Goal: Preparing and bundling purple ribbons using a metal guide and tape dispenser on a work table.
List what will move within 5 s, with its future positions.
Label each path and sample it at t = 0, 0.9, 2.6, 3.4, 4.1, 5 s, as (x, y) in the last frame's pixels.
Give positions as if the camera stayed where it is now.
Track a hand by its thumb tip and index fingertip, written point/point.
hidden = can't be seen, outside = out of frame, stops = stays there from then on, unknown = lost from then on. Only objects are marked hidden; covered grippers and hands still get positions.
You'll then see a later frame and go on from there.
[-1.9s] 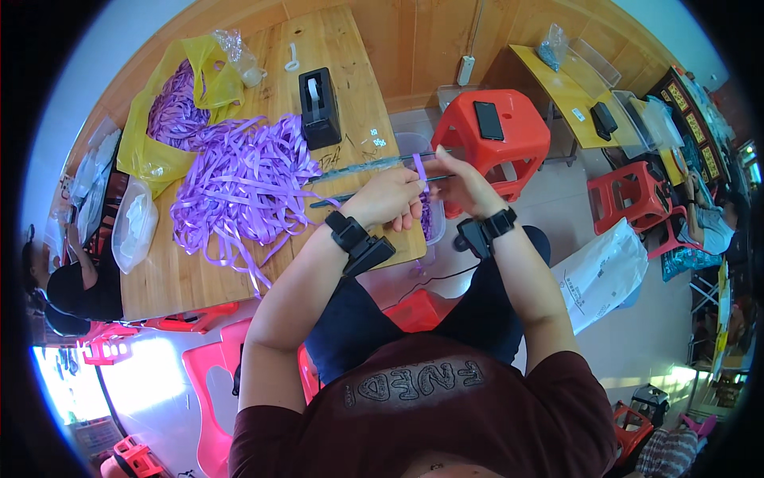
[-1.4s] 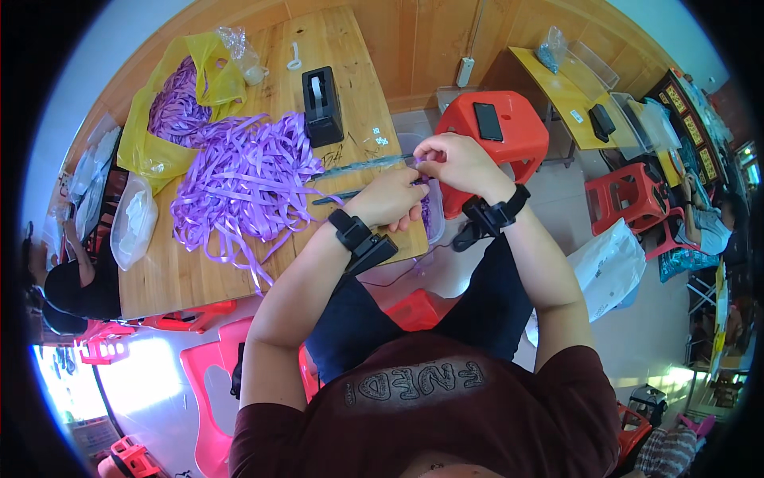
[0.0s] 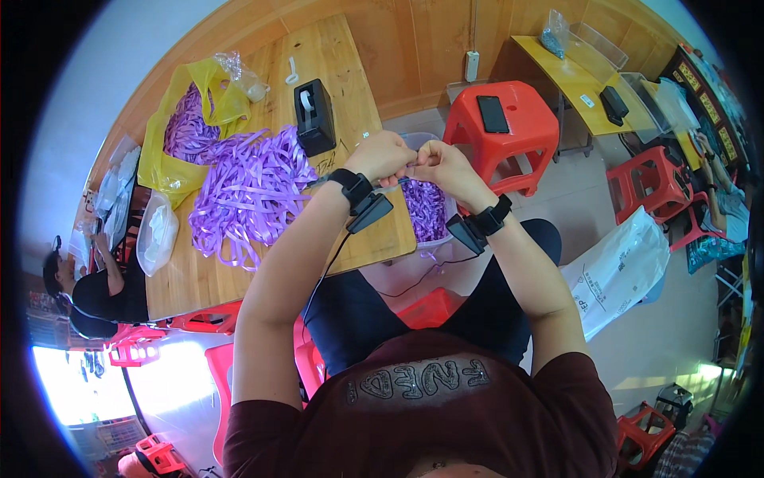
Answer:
purple ribbon strip: (408, 168) (413, 160) (430, 155) (443, 158) (418, 173) (447, 156)
left hand: (415, 156)/(407, 166) (396, 145)/(403, 155) (406, 144)/(408, 156) (412, 148)/(412, 148) (400, 153)/(400, 154) (398, 153)/(398, 155)
right hand: (414, 172)/(422, 165) (411, 158)/(414, 165) (466, 220)/(464, 209) (478, 172)/(477, 171) (418, 160)/(412, 160) (440, 171)/(446, 168)

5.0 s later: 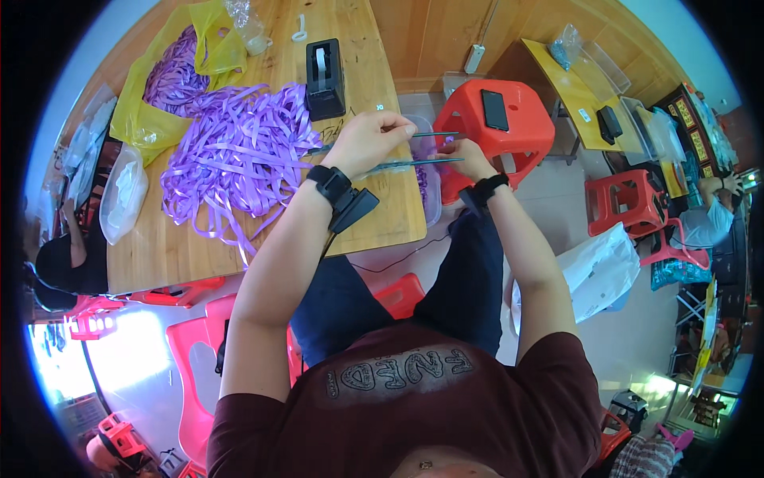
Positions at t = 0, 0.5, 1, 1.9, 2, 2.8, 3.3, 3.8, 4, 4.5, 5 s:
purple ribbon strip: (449, 142) (483, 146) (490, 199) (460, 204) (463, 200) (454, 133) (417, 155) (420, 195) (417, 187) (417, 202) (422, 200)
left hand: (414, 131)/(409, 133) (416, 127)/(414, 126) (457, 189)/(457, 181) (438, 205)/(438, 188) (445, 206)/(446, 185) (453, 225)/(459, 211) (415, 154)/(424, 134) (426, 163)/(434, 141) (437, 284)/(438, 265) (419, 273)/(417, 275) (416, 253)/(418, 244)
right hand: (440, 156)/(445, 154) (493, 149)/(489, 135) (516, 204)/(510, 176) (482, 225)/(463, 205) (475, 215)/(461, 199) (459, 130)/(450, 120) (416, 164)/(410, 172) (420, 247)/(417, 252) (423, 258)/(419, 264) (419, 244)/(416, 252) (431, 268)/(426, 273)

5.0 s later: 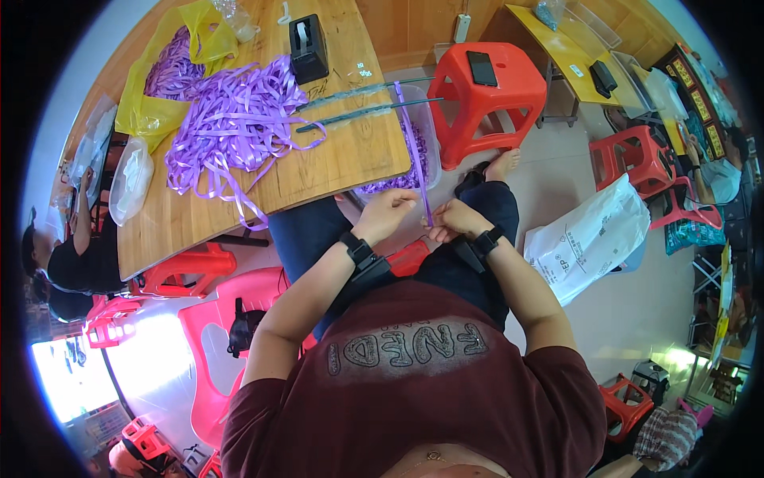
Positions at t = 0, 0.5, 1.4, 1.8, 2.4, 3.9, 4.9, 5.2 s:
purple ribbon strip: (414, 155) (410, 155) (423, 161) (423, 166) (425, 162) (404, 106) (409, 124) (413, 132)
left hand: (411, 203)/(413, 196) (426, 214)/(417, 213) (441, 212)/(444, 225) (444, 216)/(447, 232) (450, 244)/(453, 256) (396, 90)/(396, 87) stops
right hand: (430, 221)/(426, 227) (425, 190)/(425, 189) (406, 114)/(403, 106) (405, 120)/(406, 131) (408, 125)/(415, 137) (394, 114)/(395, 123) (419, 171)/(428, 174) (429, 192)/(423, 183)

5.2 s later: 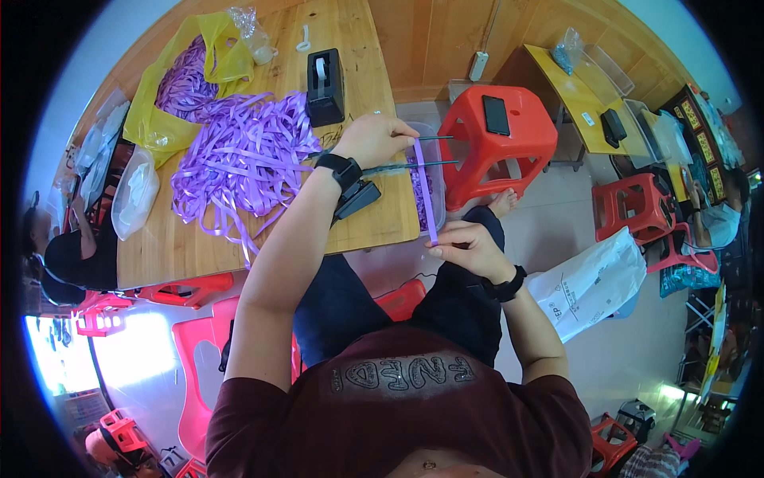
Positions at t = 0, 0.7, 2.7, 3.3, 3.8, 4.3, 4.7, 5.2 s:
purple ribbon strip: (425, 191) (415, 137) hidden hidden (419, 150) (418, 152) (421, 156) (423, 168)
piece of clear tape: hidden hidden hidden (328, 93) (371, 125) (418, 143) hidden hidden
left hand: (412, 141)/(410, 136) (393, 106)/(392, 112) (425, 165)/(420, 183) (426, 164)/(428, 184) (427, 165)/(423, 187) (423, 171)/(418, 187) (421, 171)/(422, 176) (420, 172)/(420, 180)
right hand: (435, 254)/(429, 244) (411, 117)/(408, 103) (345, 83)/(350, 93) (324, 80)/(330, 86) (361, 116)/(369, 121) (426, 145)/(432, 146) (425, 151)/(432, 144) (421, 154)/(415, 156)

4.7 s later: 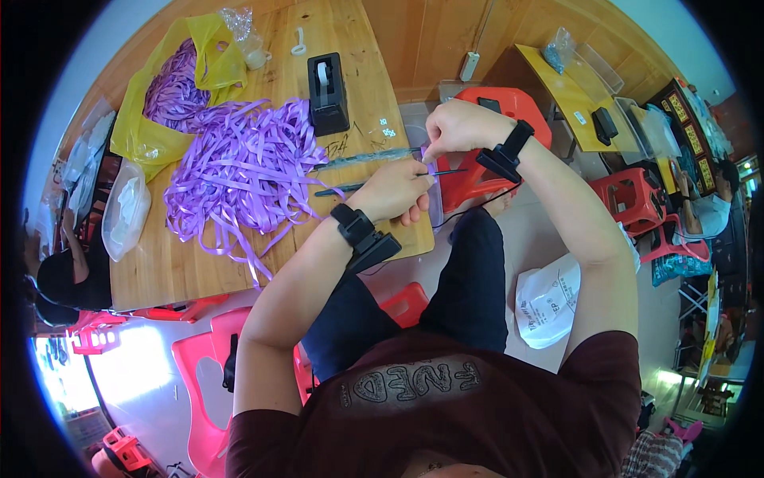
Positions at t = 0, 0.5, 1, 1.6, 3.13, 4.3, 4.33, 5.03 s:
purple ribbon strip: (430, 165) (432, 177) (428, 165) (426, 165) (429, 161) (451, 163) (461, 163) hidden
left hand: (432, 181)/(431, 185) (431, 182)/(429, 190) (429, 180)/(428, 180) (428, 180)/(431, 183) (429, 181)/(430, 178) (427, 180)/(430, 176) (426, 177)/(430, 173) (294, 141)/(283, 138)
right hand: (434, 160)/(440, 152) (430, 163)/(422, 165) (448, 149)/(434, 164) (428, 163)/(418, 164) (446, 149)/(443, 167) (456, 150)/(446, 151) (466, 149)/(458, 150) (471, 160)/(472, 176)

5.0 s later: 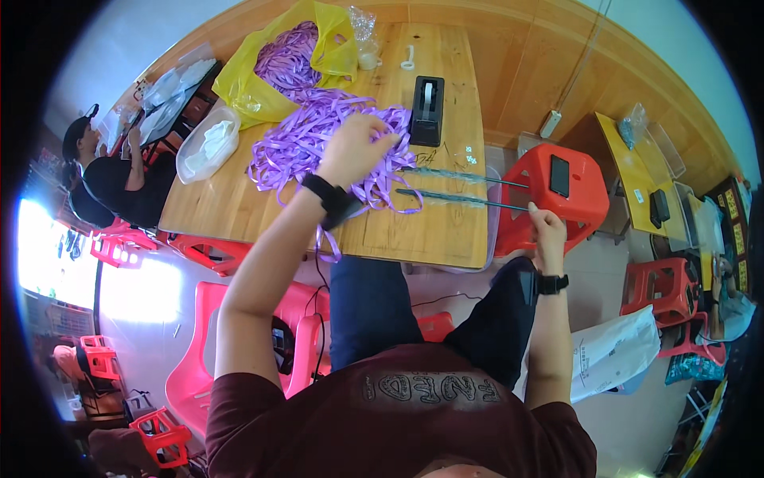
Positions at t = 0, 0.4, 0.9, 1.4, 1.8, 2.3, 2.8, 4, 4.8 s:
purple ribbon strip: hidden (366, 72) (474, 114) (479, 143) (494, 149) (546, 223) (527, 193) (536, 247) (533, 244)
left hand: (394, 140)/(384, 135) (356, 61)/(369, 64) (481, 106)/(449, 101) (486, 122)/(472, 117) (429, 155)/(438, 134) (334, 127)/(334, 115) (456, 164)/(467, 179) (510, 245)/(509, 248) (497, 229)/(494, 243)
right hand: (533, 206)/(531, 220) (537, 208)/(522, 228) (446, 156)/(458, 119) (462, 152)/(447, 142) (530, 163)/(513, 156) (582, 195)/(570, 174) (559, 230)/(556, 226) (549, 259)/(543, 249) (550, 258)/(544, 250)

